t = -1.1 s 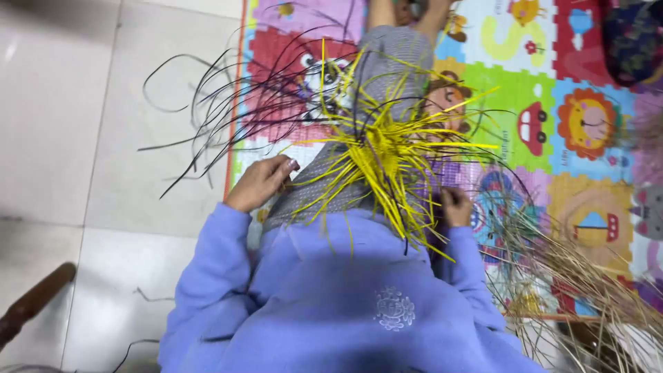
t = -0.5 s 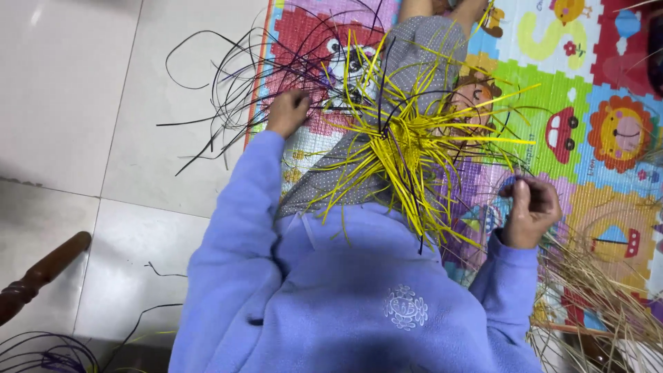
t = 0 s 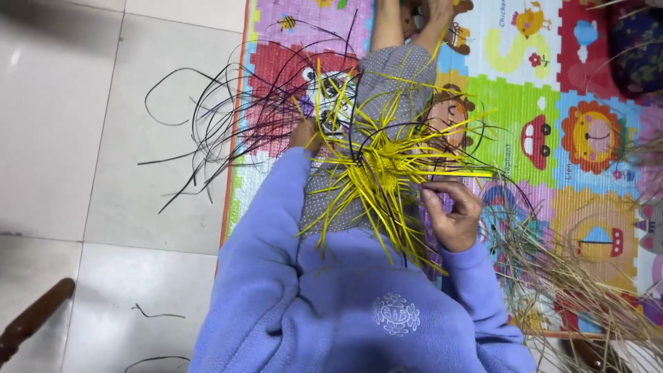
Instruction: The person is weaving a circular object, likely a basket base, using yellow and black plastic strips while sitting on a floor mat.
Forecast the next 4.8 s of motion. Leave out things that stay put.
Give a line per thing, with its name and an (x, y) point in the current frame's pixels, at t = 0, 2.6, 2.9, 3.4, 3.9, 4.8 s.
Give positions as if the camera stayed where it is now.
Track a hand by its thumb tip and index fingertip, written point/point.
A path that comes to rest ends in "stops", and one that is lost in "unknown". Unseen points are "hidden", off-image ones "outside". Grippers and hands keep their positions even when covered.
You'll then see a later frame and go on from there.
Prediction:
purple plastic strip: hidden (412, 174) (353, 170) (351, 163) (348, 166) (357, 173)
left hand: (321, 135)/(317, 133) (307, 173)/(308, 178) (335, 182)/(341, 189) (326, 172)/(329, 180) (316, 171)/(316, 165) (349, 184)/(343, 185)

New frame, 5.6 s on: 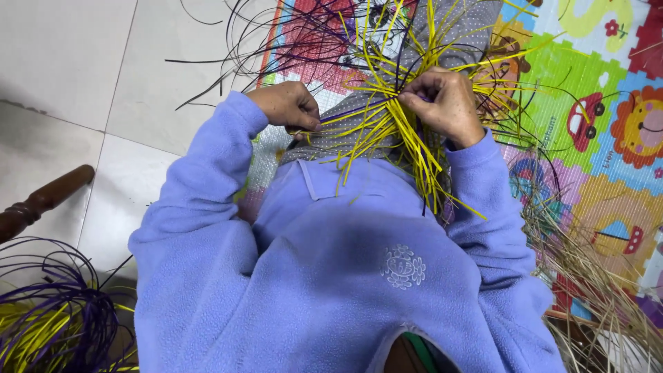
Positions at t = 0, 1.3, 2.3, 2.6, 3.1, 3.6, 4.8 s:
purple plastic strip: (354, 111) (345, 116) (349, 117) (348, 117) (347, 116) (382, 99) (399, 97)
left hand: (315, 131)/(312, 130) (291, 146)/(290, 144) (292, 148)/(297, 144) (291, 148)/(292, 146) (284, 136)/(283, 133) (366, 110)/(368, 105) (393, 103)/(388, 104)

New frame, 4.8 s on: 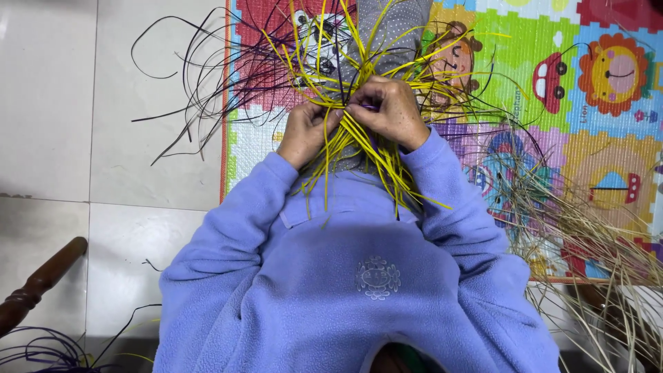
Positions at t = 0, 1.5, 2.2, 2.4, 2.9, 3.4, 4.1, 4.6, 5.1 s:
yellow woven basket base: (367, 110) (365, 106) (375, 104) (374, 108) (367, 108) (370, 104) (368, 89) (369, 97) (373, 98)
purple plastic strip: (344, 108) hidden hidden hidden (340, 117) (373, 127) (401, 122) (407, 113) hidden
left hand: (340, 114)/(337, 115) (342, 119)/(339, 121) (343, 114)/(343, 110) (344, 115)/(342, 111) (343, 110)/(337, 113) (338, 109)/(334, 112) (332, 99)/(331, 96) (338, 98)/(338, 97) (344, 97)/(343, 96)
right hand: (352, 112)/(354, 108) (344, 100)/(349, 100) (359, 141)/(360, 137) (337, 144)/(359, 136) (325, 141)/(326, 140) (391, 132)/(385, 129) (474, 148)/(474, 144) (496, 130)/(504, 101) (365, 116)/(366, 99)

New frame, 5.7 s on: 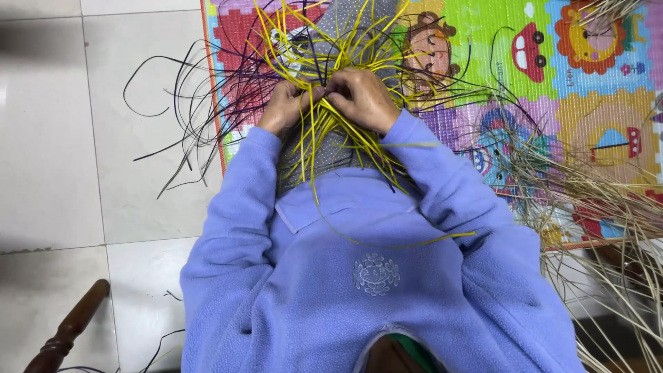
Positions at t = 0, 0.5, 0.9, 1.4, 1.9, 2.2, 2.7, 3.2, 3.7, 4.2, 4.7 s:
yellow woven basket base: (342, 93) (341, 93) (341, 92) (342, 91) (342, 93) (337, 94) (336, 94) (339, 94) (334, 93) (333, 95) (325, 97)
left hand: (322, 95)/(320, 94) (320, 105)/(314, 102) (331, 106)/(316, 105) (331, 106)/(326, 102) (279, 144)/(275, 136) (241, 164)/(238, 161) (234, 169)/(234, 166) (238, 180)/(237, 177) (238, 107)/(230, 108) (301, 105)/(303, 107) (291, 106)/(295, 110)
right hand: (333, 99)/(332, 94) (333, 97)/(333, 93) (331, 96)/(331, 92) (333, 95)/(331, 92) (330, 97)/(330, 93) (328, 94)/(327, 92) (326, 95)/(326, 93) (328, 98)/(329, 93) (325, 101)/(325, 95) (320, 101)/(323, 94) (313, 102)/(315, 96)

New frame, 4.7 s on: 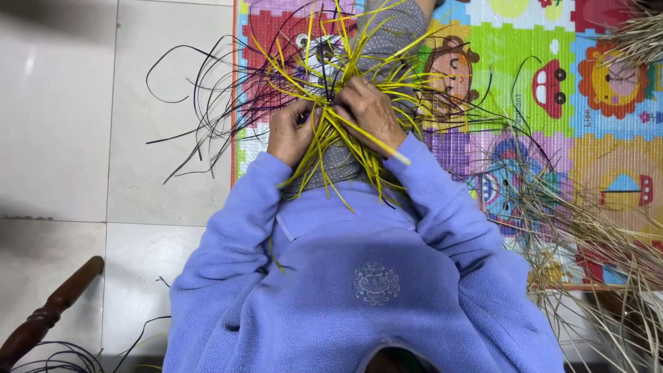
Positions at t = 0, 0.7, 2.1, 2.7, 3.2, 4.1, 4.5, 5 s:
yellow woven basket base: (350, 104) (352, 103) (359, 106) (355, 109) (361, 111) (348, 102) (348, 102) (333, 94)
purple plastic strip: hidden hidden hidden hidden hidden (346, 119) (359, 126) (369, 115)
left hand: (315, 109)/(318, 113) (318, 107)/(319, 109) (331, 112)/(327, 112) (332, 115)/(330, 110) (334, 112)/(328, 110) (320, 110)/(314, 114) (316, 107)/(312, 107) (303, 101)/(301, 101)
right hand: (337, 107)/(341, 102) (341, 99)/(344, 98) (344, 123)/(347, 126) (324, 133)/(329, 135) (314, 146)/(332, 141) (370, 126)/(362, 133) (393, 145)/(383, 147) (437, 129)/(433, 128)

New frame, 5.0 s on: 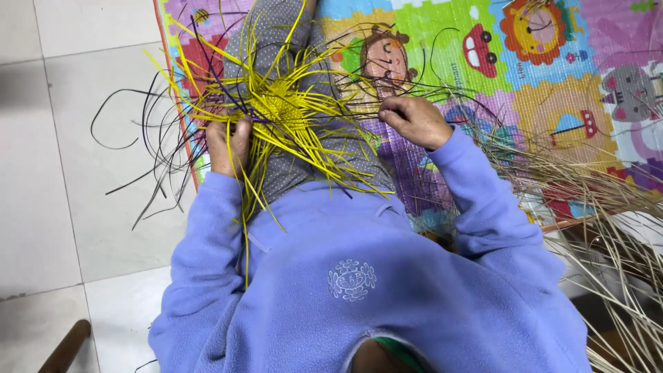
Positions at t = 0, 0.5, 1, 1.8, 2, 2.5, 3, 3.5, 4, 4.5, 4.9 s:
yellow woven basket base: (276, 106) (279, 111) (284, 117) (306, 115) (305, 115) (314, 115) (318, 116) (315, 117) (317, 113) (351, 104) (391, 126)
left hand: (247, 118)/(246, 119) (249, 120)/(248, 121) (258, 127)/(257, 123) (213, 125)/(209, 119) (254, 125)/(250, 122) (289, 118)/(289, 119) (296, 119)/(300, 121) (289, 125)/(295, 124) (296, 120)/(291, 118) (325, 113)/(324, 106) (351, 119)/(351, 121)
right hand: (383, 117)/(380, 117) (398, 135)/(399, 135) (394, 138)/(397, 135) (292, 123)/(291, 116) (291, 124)/(291, 117) (302, 123)/(303, 115) (305, 121)/(303, 113) (306, 122)/(298, 116) (308, 116)/(304, 109) (347, 122)/(348, 111) (386, 142)/(386, 130)

